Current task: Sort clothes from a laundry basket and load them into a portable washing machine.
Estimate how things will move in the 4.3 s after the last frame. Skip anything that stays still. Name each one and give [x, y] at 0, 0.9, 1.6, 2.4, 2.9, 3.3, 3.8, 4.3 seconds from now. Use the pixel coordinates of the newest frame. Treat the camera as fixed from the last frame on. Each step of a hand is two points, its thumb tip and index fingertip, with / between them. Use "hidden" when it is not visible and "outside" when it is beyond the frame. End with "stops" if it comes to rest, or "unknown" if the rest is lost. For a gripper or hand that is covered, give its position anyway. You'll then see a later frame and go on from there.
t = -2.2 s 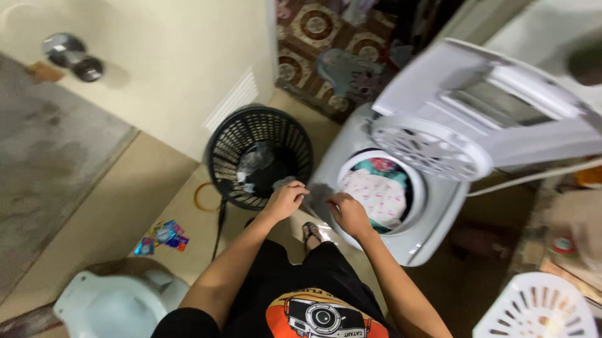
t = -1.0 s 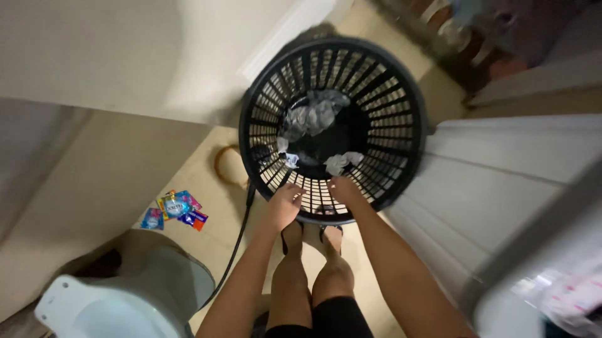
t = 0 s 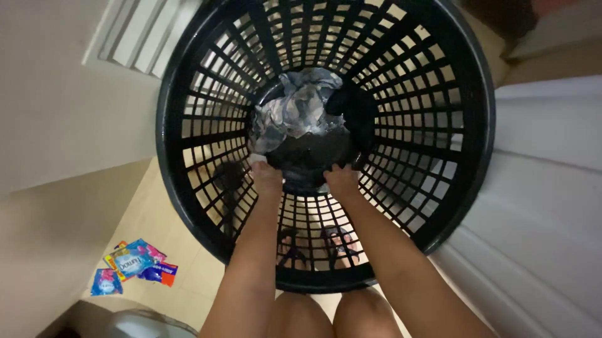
white sock with blue print: [260, 161] [285, 239] outside outside outside outside hidden hidden
small pale grey-white cloth: [339, 175] outside hidden outside outside stops
left hand: [271, 189]/[268, 177] [296, 291]/[297, 245] outside outside outside outside outside outside
right hand: [332, 181]/[327, 175] [343, 304]/[342, 251] unknown

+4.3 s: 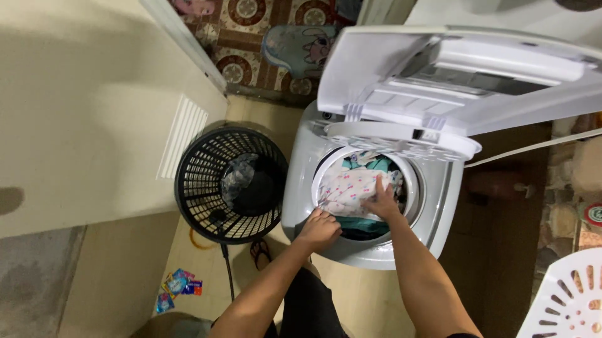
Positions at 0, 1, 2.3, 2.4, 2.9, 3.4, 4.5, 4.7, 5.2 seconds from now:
black garment: [260, 188] [260, 188] [262, 192] [261, 195] [235, 237] [254, 258] [367, 220] [365, 217] [357, 219]
left hand: [340, 232]/[336, 232] [213, 239]/[217, 237] [237, 224]/[237, 223] [241, 228]/[244, 227] [224, 246]/[242, 245] [262, 253]/[253, 224] [330, 212]/[334, 187] [327, 213]/[330, 195] [313, 239]/[320, 229]
right hand: [361, 204]/[380, 175] [242, 220]/[242, 212] [267, 189]/[271, 189] [266, 195]/[268, 196] [247, 244]/[240, 253] [274, 256]/[278, 253] [401, 221]/[420, 210] [386, 230]/[409, 215] [337, 235]/[335, 227]

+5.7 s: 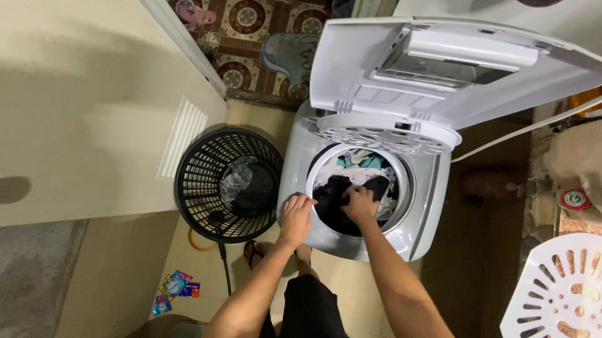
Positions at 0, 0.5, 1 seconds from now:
black garment: [346, 201] [337, 209] [344, 207]
left hand: [309, 212]/[316, 202] [311, 213]/[316, 207] [293, 210]/[294, 205]
right hand: [341, 210]/[340, 201] [339, 233]/[337, 227] [318, 193]/[321, 195]

